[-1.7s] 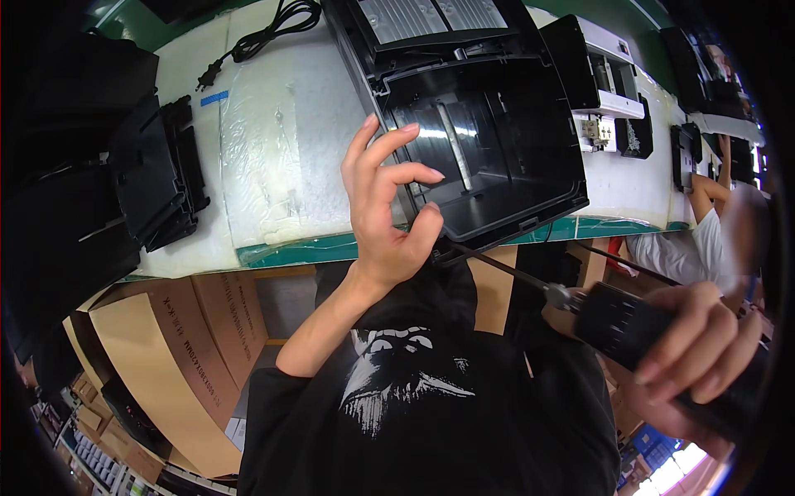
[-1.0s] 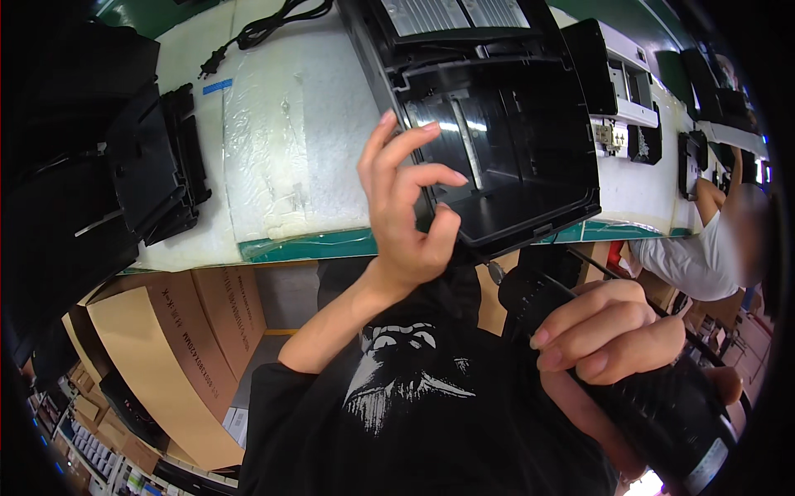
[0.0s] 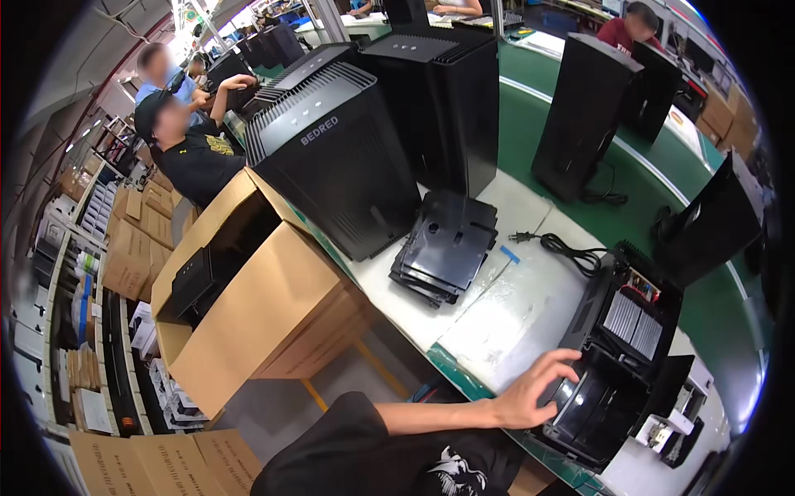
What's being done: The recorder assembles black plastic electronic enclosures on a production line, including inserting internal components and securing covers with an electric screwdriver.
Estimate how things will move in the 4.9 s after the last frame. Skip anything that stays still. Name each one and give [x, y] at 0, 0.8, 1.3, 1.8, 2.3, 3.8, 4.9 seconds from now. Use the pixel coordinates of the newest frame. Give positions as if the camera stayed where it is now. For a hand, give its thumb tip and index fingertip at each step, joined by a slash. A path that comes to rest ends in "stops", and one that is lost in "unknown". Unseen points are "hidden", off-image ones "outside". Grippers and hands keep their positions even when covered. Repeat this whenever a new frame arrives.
black plastic enclosure: [611, 353] [601, 354] [625, 362] [713, 443] hidden hidden hidden
black plastic enclosure: [711, 223] [711, 223] [711, 223] [711, 223] [711, 223] [727, 256] [708, 239]
left hand: [553, 395]/[572, 375] [583, 317]/[565, 281] [547, 352]/[556, 347] [675, 416]/[698, 384] [752, 341]/[752, 358] [718, 278]/[714, 261] [592, 237]/[604, 223]
right hand: [682, 478]/[683, 464] [644, 483]/[648, 479] [622, 476]/[648, 447] unknown

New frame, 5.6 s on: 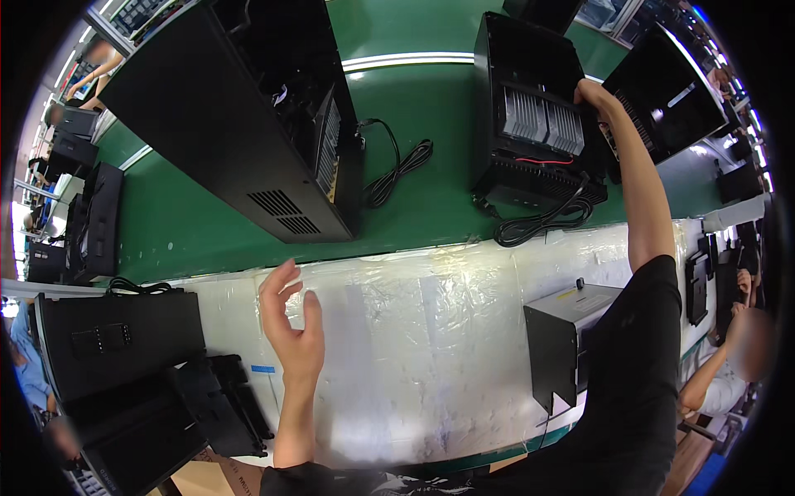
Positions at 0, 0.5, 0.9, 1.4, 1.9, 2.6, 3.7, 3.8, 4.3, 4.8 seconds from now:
black plastic enclosure: [534, 114] [532, 124] [516, 121] [520, 125] [554, 134] stops
black plastic enclosure: [248, 114] [248, 114] [264, 109] [240, 136] [257, 143] [341, 409] [353, 405] stops
bundled black power cord: [397, 172] [397, 172] [397, 172] [406, 190] [417, 241] [405, 487] outside outside outside [517, 419]
left hand: [309, 296]/[291, 266] [374, 223]/[281, 199] [350, 202]/[256, 191] [275, 218]/[206, 195] [222, 229]/[194, 173] [296, 426]/[276, 385] outside outside outside outside
right hand: [576, 96]/[572, 98] [570, 98]/[569, 103] [547, 88]/[548, 94] [484, 45]/[476, 10] [344, 84]/[349, 71] [446, 414]/[458, 372] outside outside outside [482, 461]/[475, 441]

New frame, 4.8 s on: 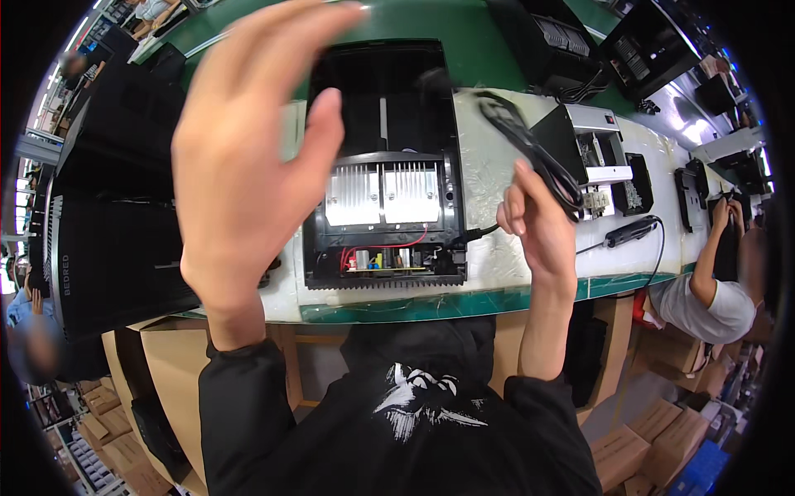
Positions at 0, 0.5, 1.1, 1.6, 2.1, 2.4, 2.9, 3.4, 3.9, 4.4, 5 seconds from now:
black plastic cover plate: [229, 228] [229, 228] [229, 228] [229, 228] [229, 228] [229, 228] [229, 228] [229, 228] [229, 228] [227, 223] [261, 206]
bundled black power cord: [534, 155] [548, 228] [523, 168] [570, 267] [565, 296] [511, 279] [504, 274] [507, 265] [519, 278] [533, 291] [529, 293]
left hand: [303, 84]/[345, 25] [465, 269]/[473, 229] [463, 276]/[472, 251] [446, 239]/[460, 215] [459, 267]/[474, 247] [456, 281]/[460, 256] [444, 274]/[448, 251] [440, 269]/[438, 260] [404, 246]/[409, 236] [257, 230]/[200, 221] [246, 221]/[220, 190]
right hand: [514, 178]/[503, 162] [593, 248]/[541, 211] [533, 206]/[505, 142] [558, 275]/[548, 242] [555, 300]/[549, 276] [506, 310]/[489, 311] [462, 281]/[479, 288] [461, 278]/[492, 289] [462, 278]/[486, 291] [523, 293]/[536, 309] [557, 240]/[556, 247]

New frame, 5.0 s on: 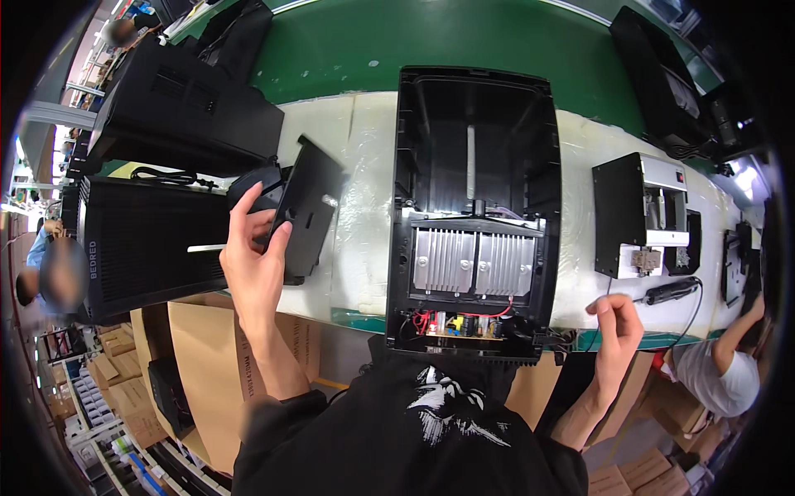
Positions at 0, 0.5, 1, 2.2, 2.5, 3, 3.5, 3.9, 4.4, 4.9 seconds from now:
black electric screwdriver: [671, 291] [671, 291] [671, 291] [671, 291] [671, 291] [671, 291] [673, 295] [713, 404] [724, 368] [727, 225]
black plastic enclosure: [473, 217] [473, 217] [473, 217] [473, 217] [473, 217] [473, 217] [478, 216] [482, 215] [502, 199] [498, 201]
black plastic cover plate: [304, 208] [488, 183] [497, 182] [479, 202] [490, 195] [515, 169] stops
left hand: [286, 224]/[261, 189] [382, 174]/[352, 89] [393, 177]/[408, 155] [384, 190]/[378, 150] [440, 191]/[468, 184] [426, 236]/[456, 207] [400, 263]/[397, 209] [404, 278]/[395, 207] [418, 264]/[425, 207] [420, 263]/[426, 210]
right hand: [601, 303]/[598, 308] [534, 229]/[548, 210] [542, 210]/[560, 192] [537, 209]/[578, 162] [530, 198]/[532, 187] [627, 239]/[644, 226] [673, 279]/[669, 296] [727, 419]/[734, 395] unknown

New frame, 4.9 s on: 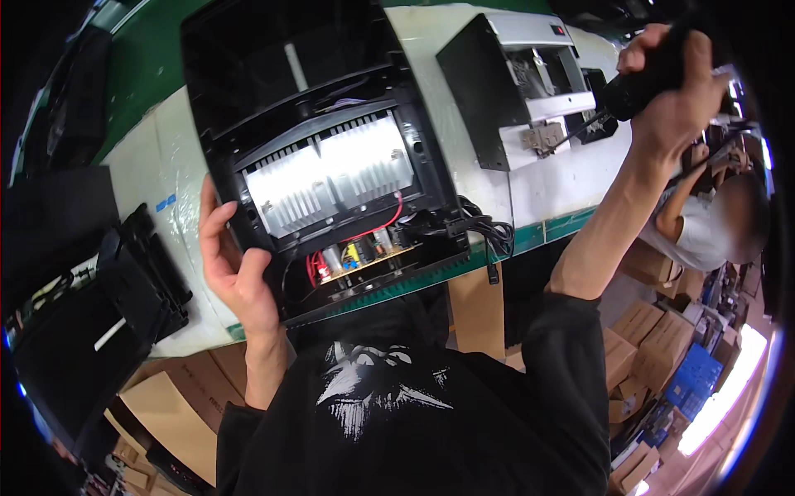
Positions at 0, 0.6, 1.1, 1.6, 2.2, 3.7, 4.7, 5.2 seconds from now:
black electric screwdriver: [652, 74] [716, 370] [591, 355] [578, 332] [585, 332] [676, 71] [468, 430] [429, 421]
black plastic enclosure: [320, 139] [324, 143] [333, 138] [331, 148] [335, 144] [333, 130] [349, 139] [357, 138]
left hand: [260, 253]/[233, 199] [264, 247]/[246, 202] [270, 240]/[256, 200] [272, 244]/[260, 211] [272, 242]/[260, 204] [269, 235]/[260, 208] [308, 242]/[314, 217] [312, 241]/[318, 215]

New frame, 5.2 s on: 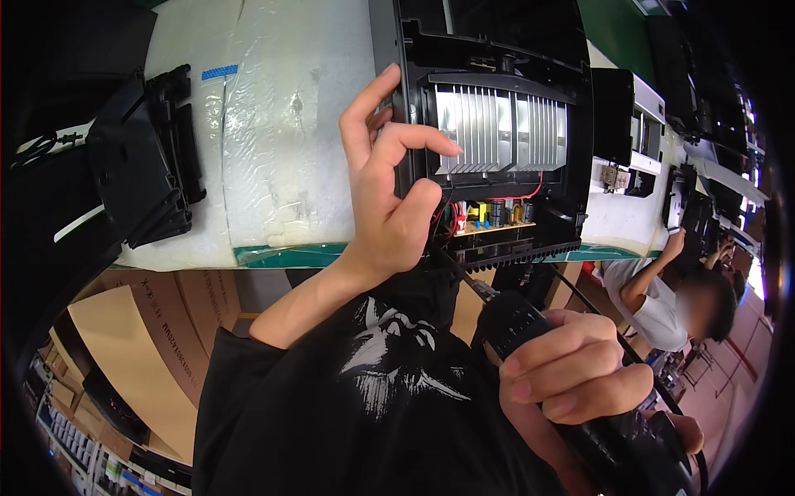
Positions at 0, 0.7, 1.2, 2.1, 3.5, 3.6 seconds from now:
black electric screwdriver: [578, 391] [546, 398] [626, 414] [685, 317] [743, 238] [740, 227]
black plastic enclosure: [491, 102] [469, 87] [484, 81] [446, 125] [456, 127] [455, 125]
left hand: [420, 180]/[449, 155] [429, 179]/[454, 149] [418, 174]/[452, 135] [345, 247]/[350, 216] [355, 243]/[368, 229] [355, 243]/[367, 230]
right hand: [517, 405]/[552, 404] [507, 476]/[608, 435] outside/[617, 378] [679, 370]/[692, 300] unknown

